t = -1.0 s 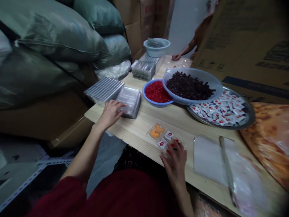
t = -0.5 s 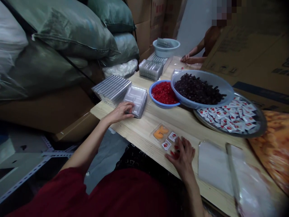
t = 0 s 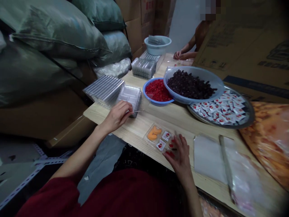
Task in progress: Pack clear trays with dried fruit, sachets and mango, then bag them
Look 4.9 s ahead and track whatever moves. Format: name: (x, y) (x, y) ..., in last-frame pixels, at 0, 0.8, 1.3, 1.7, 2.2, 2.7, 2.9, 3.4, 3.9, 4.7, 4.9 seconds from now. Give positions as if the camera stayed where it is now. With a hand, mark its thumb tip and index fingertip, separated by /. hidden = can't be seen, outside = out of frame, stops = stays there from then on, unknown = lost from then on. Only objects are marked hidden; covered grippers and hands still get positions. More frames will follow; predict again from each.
clear tray filled with mango, sachets and dried fruit: (161, 139) (161, 139) (161, 139) (161, 139) (166, 142) (180, 147) (181, 151) (169, 136) (186, 138) (192, 160) (194, 163)
clear plastic tray lid: (129, 99) (160, 129) (163, 137) (163, 137) (164, 141) (174, 145) (173, 149) (163, 134) (177, 135) (182, 155) (184, 158)
clear plastic packaging bag: (209, 158) (209, 158) (209, 158) (209, 158) (209, 158) (209, 158) (209, 158) (209, 158) (208, 151) (209, 153) (209, 153)
left hand: (134, 114)/(134, 114) (157, 132)/(154, 128) (152, 130)/(150, 125) (148, 134)/(148, 129) (153, 135)/(151, 134) (162, 139)/(162, 134) (163, 144)/(163, 141) (155, 135)/(157, 132) (171, 134)/(170, 133) (179, 155)/(174, 145) (180, 157)/(176, 149)
right hand: (165, 152)/(174, 137) (168, 135)/(171, 126) (171, 131)/(167, 125) (173, 132)/(172, 125) (179, 141)/(181, 135) (190, 151)/(186, 149) (190, 154)/(185, 151) (198, 153)/(196, 153) (203, 154)/(203, 159) (207, 163)/(204, 165) (205, 162)/(202, 165)

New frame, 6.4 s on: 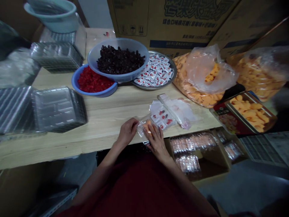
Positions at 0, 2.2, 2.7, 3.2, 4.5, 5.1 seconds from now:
clear compartment tray: hidden hidden hidden (7, 133) (116, 125) (116, 124)
left hand: (139, 124)/(140, 126) (61, 125)/(63, 123) outside outside (87, 128)/(87, 132) (88, 75)/(88, 75)

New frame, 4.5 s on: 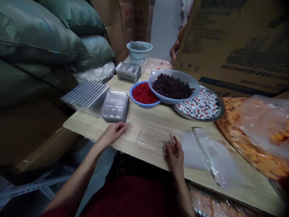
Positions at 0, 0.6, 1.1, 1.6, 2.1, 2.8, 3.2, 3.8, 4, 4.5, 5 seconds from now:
clear compartment tray: (154, 138) (161, 136) stops
red and dark dried fruit pieces: hidden hidden hidden (172, 124) (161, 130) (167, 133) stops
left hand: (129, 128)/(127, 131) (145, 89)/(145, 89) (172, 97)/(173, 94) (171, 125)/(169, 125) (162, 132)/(161, 133) (150, 98)/(149, 97) (147, 96)/(146, 97) (149, 98)/(148, 98) (149, 101)/(148, 100) (149, 99)/(147, 98) (163, 90)/(164, 89)
right hand: (167, 143)/(173, 135) (169, 151)/(168, 145) (172, 153)/(170, 148) (167, 153)/(164, 147) (159, 152)/(160, 143) (160, 153)/(161, 145) (165, 153)/(165, 146) stops

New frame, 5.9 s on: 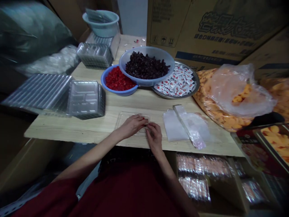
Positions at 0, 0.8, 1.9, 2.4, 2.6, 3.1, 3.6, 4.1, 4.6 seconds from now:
red dried fruit piece: hidden hidden (118, 79) (142, 128) stops
small white and red sachet: hidden hidden hidden hidden hidden hidden (181, 84) (139, 119) (132, 114)
small white and red sachet: hidden hidden hidden hidden hidden (180, 90) (163, 103) (143, 117) (140, 123)
left hand: (144, 126)/(148, 124) (121, 90)/(120, 87) (118, 79)/(119, 78) (144, 130)/(144, 129) (139, 129)/(141, 127) (134, 124)/(136, 123) (130, 124)/(132, 123) (138, 118)/(137, 119) (129, 112)/(129, 114)
right hand: (148, 130)/(146, 126) (144, 132)/(144, 125) (146, 131)/(146, 127) (150, 129)/(148, 127) (149, 129)/(147, 127) (176, 90)/(175, 88) (178, 82)/(180, 80) (140, 118)/(141, 114) (141, 122)/(142, 119)

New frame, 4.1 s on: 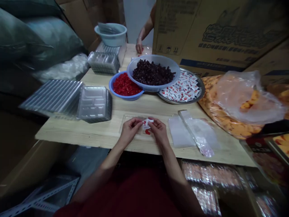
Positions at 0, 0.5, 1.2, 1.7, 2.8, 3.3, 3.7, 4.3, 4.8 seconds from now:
small white and red sachet: (145, 124) (138, 119) stops
small white and red sachet: (149, 122) (146, 128) (137, 130) stops
orange mango slice: hidden hidden hidden hidden hidden hidden (265, 93) (162, 120) (120, 119)
orange mango slice: hidden hidden hidden hidden hidden hidden hidden (165, 121) (143, 122)
left hand: (145, 122)/(144, 124) (135, 117)/(135, 118) (135, 129)/(137, 126) (137, 126)/(137, 121) (133, 126)/(133, 123) (135, 126)/(135, 123) (136, 125)/(136, 122) (148, 129)/(151, 121) (124, 120)/(125, 121)
right hand: (147, 123)/(148, 119) (148, 127)/(148, 123) (139, 129)/(135, 126) (159, 130)/(156, 127) (249, 95)/(249, 96) (259, 98)/(266, 98) (252, 97)/(257, 96) (166, 119)/(167, 118) (146, 121)/(148, 119)

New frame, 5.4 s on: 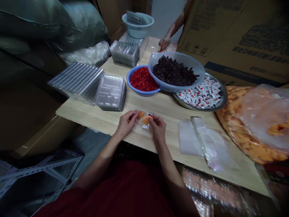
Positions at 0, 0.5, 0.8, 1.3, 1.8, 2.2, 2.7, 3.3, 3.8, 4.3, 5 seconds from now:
orange mango slice: (146, 120) (133, 117) (136, 118) (137, 120) (137, 123) stops
clear plastic tray lid: (110, 90) (110, 90) (110, 90) (110, 90) (110, 90) (112, 90) (112, 90) (111, 90) (111, 89) (144, 109) (149, 122)
left hand: (138, 115)/(140, 114) (136, 116)/(135, 115) (136, 119)/(136, 119) (156, 128)/(157, 115) (122, 102)/(120, 100) (119, 97)/(119, 99) (121, 95)/(119, 99) (120, 96)/(120, 97) (114, 93)/(114, 95) (140, 120)/(143, 121) (138, 113)/(140, 110)
right hand: (149, 119)/(151, 117) (139, 120)/(136, 120) (140, 121)/(136, 121) (168, 118)/(159, 114) (149, 127)/(155, 116) (146, 134)/(152, 120) (147, 136)/(153, 122) (148, 137)/(153, 123) (150, 136)/(156, 122) (159, 122)/(161, 117) (163, 129)/(168, 123)

